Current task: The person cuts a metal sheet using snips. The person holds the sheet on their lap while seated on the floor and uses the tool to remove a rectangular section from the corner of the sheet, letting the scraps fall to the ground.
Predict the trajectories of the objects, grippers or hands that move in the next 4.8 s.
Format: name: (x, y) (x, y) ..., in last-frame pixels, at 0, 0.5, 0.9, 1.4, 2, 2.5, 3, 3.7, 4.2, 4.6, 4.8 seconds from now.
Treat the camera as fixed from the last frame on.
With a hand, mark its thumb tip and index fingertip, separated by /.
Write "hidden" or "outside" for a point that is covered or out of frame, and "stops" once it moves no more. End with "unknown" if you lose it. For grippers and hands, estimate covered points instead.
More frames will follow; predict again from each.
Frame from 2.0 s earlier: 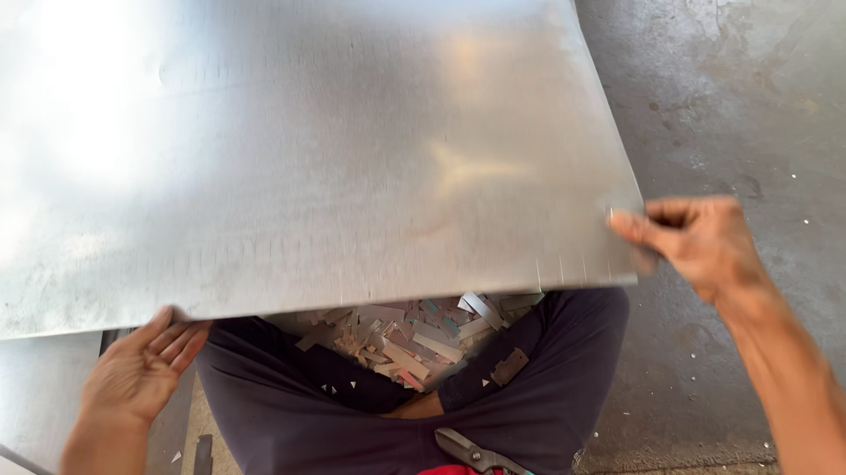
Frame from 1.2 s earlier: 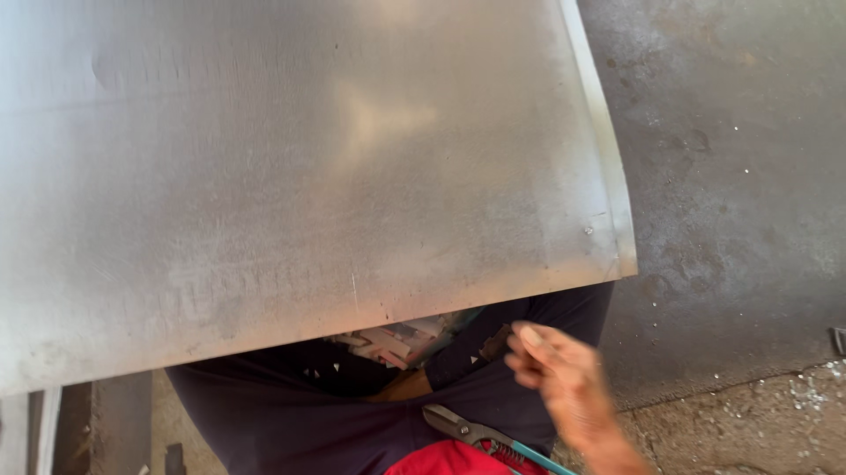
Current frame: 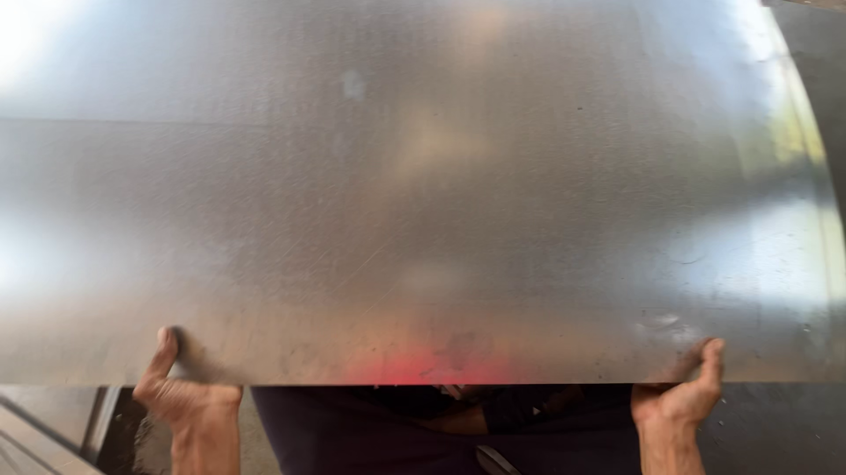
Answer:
large metal sheet: (416, 191) (409, 157) (459, 139) (547, 213) (703, 334) (675, 335) (675, 351) (684, 361) (568, 327) (554, 383) (538, 385)
teal-handled tin snips: (497, 462) (497, 462) (497, 462) (497, 462) (497, 462) (497, 462) (497, 462) (497, 462) outside outside outside
small notched metal template: (579, 411) (579, 411) (579, 411) (579, 411) (678, 457) outside outside outside (734, 473) stops
left hand: (171, 332)/(179, 314) (154, 281)/(162, 269) (147, 259)/(163, 249) (529, 358)/(539, 346) (644, 434)/(748, 427) (671, 461)/(796, 450) (704, 458)/(801, 450) (719, 456)/(820, 457) (725, 445)/(700, 441) (516, 454)/(509, 444) outside/(528, 451)
right hand: (721, 350)/(703, 335) (748, 299)/(724, 282) (767, 316)/(807, 322) (740, 349)/(795, 309) outside outside outside outside outside outside outside

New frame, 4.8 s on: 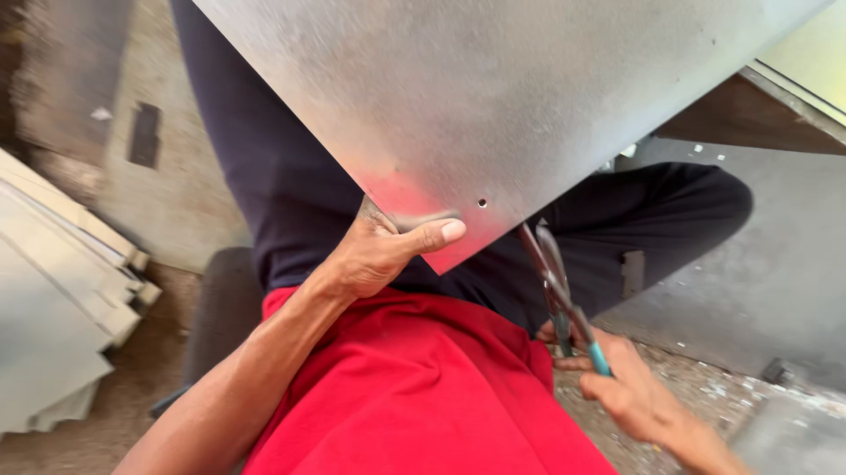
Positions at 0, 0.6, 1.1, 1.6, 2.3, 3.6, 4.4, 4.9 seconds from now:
large metal sheet: (476, 92) (448, 93) (461, 49) (536, 88) (486, 83) (498, 17) (624, 35) (531, 37)
teal-handled tin snips: (560, 297) (567, 271) (509, 307) (477, 305) (501, 279) (532, 323) (510, 233) (526, 340)
left hand: (445, 226)/(441, 179) (430, 224)/(437, 194) (553, 189)/(548, 184) (597, 197)/(598, 195) (555, 202)/(551, 204) (546, 236)/(558, 182) (686, 180)/(678, 174) (552, 152)/(544, 148)
right hand: (588, 383)/(553, 326) (579, 326)/(562, 305) (511, 374)/(490, 313) (492, 341)/(490, 292) (504, 287)/(498, 259) (524, 349)/(514, 337) (546, 268)/(538, 240) (552, 371)/(540, 335)

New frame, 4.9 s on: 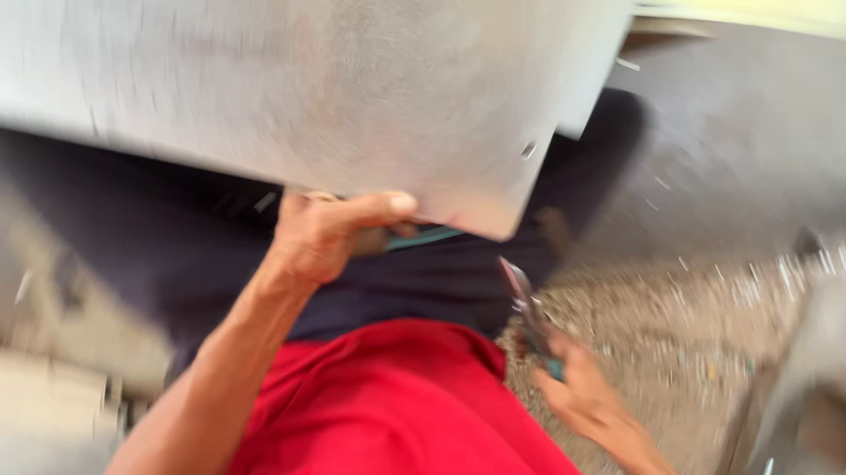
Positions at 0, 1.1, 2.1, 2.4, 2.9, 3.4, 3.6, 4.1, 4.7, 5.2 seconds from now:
large metal sheet: (330, 92) (347, 133) (305, 96) (364, 92) (341, 96) (347, 91) (349, 98) stops
teal-handled tin snips: (531, 321) (492, 239) (521, 271) (517, 253) (499, 263) (513, 254) (479, 249) (539, 249) (538, 234) (472, 236)
left hand: (406, 192)/(407, 184) (361, 253)/(312, 177) (442, 179)/(447, 173) (519, 175)/(522, 161) (461, 170)/(466, 164) (456, 162)/(463, 155) (477, 167)/(479, 150) (464, 155)/(479, 153) (472, 158)/(473, 145) (495, 164)/(491, 149)
right hand: (537, 369)/(518, 332) (530, 289)/(528, 279) (507, 358)/(478, 318) (485, 330)/(468, 300) (499, 350)/(484, 319) (519, 331)/(511, 322) (434, 347)/(422, 303) (540, 313)/(529, 302) (552, 304)/(544, 302) (415, 309)/(412, 295)

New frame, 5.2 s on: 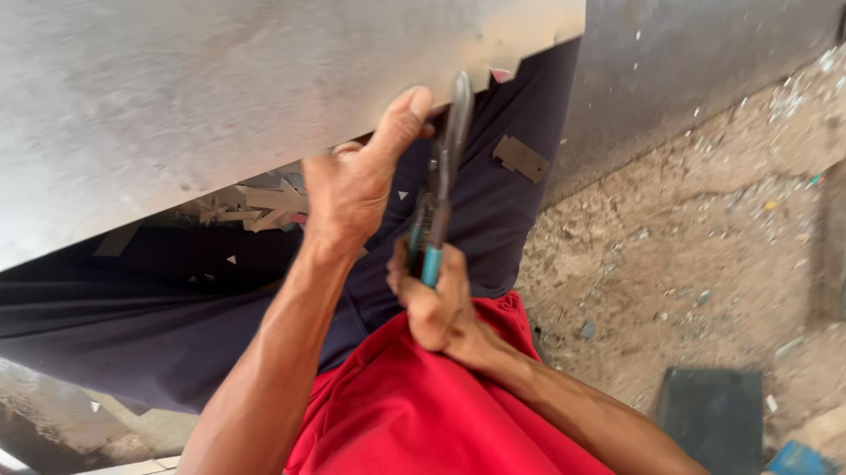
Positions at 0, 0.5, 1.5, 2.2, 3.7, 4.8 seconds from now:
large metal sheet: (238, 92) (77, 70) (250, 47) (117, 67) (149, 97) (155, 113)
teal-handled tin snips: (440, 187) (484, 260) (437, 262) (442, 261) (364, 178) (422, 162)
left hand: (421, 107)/(415, 91) (341, 94)/(343, 98) (372, 89)/(365, 124) (347, 83)/(365, 98) (206, 141)/(245, 137) (296, 102)/(306, 100)
right hand: (410, 281)/(402, 268) (496, 329)/(495, 321) (486, 302)/(480, 298) (481, 321)/(471, 305) (447, 233)/(428, 215) (490, 220)/(496, 209)

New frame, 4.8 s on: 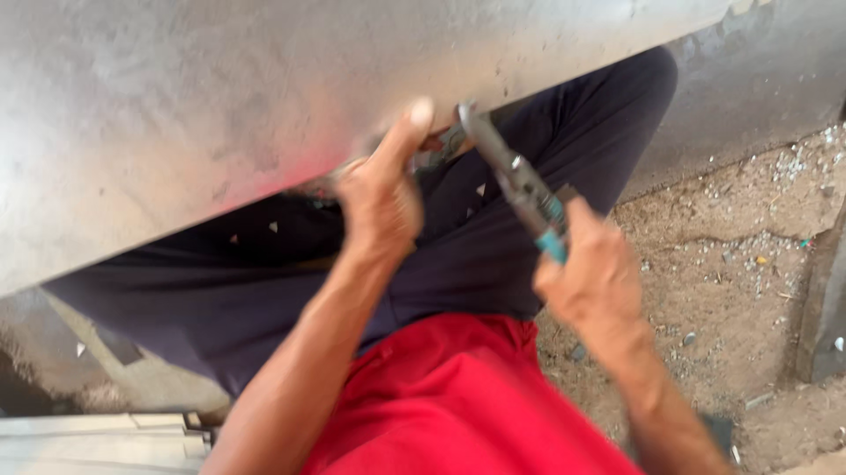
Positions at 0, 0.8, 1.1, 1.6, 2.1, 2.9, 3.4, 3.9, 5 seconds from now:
large metal sheet: (291, 92) (190, 92) (76, 115) (90, 217) (90, 222) (96, 222) (57, 205) (195, 122) (171, 110)
teal-handled tin snips: (518, 185) (571, 130) (539, 207) (357, 212) (385, 175) (406, 165) (474, 318) stops
small notched metal template: (568, 197) (568, 197) (568, 197) (568, 197) (568, 197) (581, 203) (589, 207) (525, 181) (497, 89)
left hand: (424, 108)/(426, 107) outside (1, 229)/(20, 216) (180, 234)/(201, 205) (200, 223)/(228, 197) (259, 148)/(295, 129) (44, 349)/outside (344, 229)/(360, 264) (364, 214)/(380, 261)
right hand: (559, 250)/(564, 241) (631, 181)/(630, 170) (531, 233)/(517, 226) (454, 253)/(414, 237) (474, 206)/(472, 203) (494, 198)/(499, 193) (557, 263)/(575, 235) (513, 207)/(526, 186) (489, 133)/(489, 86)

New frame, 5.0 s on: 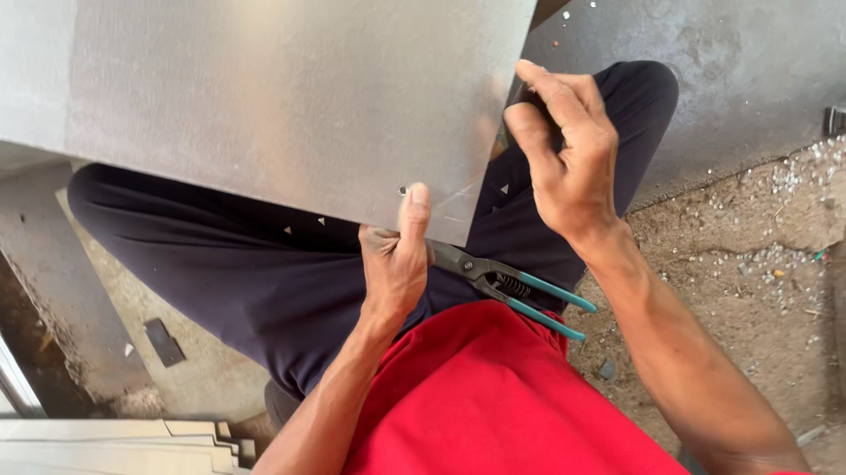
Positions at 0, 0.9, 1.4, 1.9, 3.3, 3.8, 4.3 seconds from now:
large metal sheet: (284, 99) (327, 86) (424, 65) (463, 73) (297, 134) (288, 140) (317, 115)
teal-handled tin snips: (500, 284) (500, 284) (544, 289) (584, 237) (420, 255) (413, 245) (411, 228)
small notched metal template: (518, 92) (526, 193) (526, 193) (526, 193) (526, 193) hidden hidden
left hand: (421, 181)/(434, 223) (399, 196)/(402, 201) (534, 134)/(533, 146) (580, 129)/(573, 139) (314, 254)/(323, 247) (308, 251)/(318, 247) (348, 237)/(356, 245)
right hand: (522, 105)/(520, 71) (590, 287)/(589, 254) (587, 319)/(579, 295) (599, 303)/(560, 280) (486, 298)/(444, 276) (469, 285)/(459, 278) (467, 263)/(458, 255)

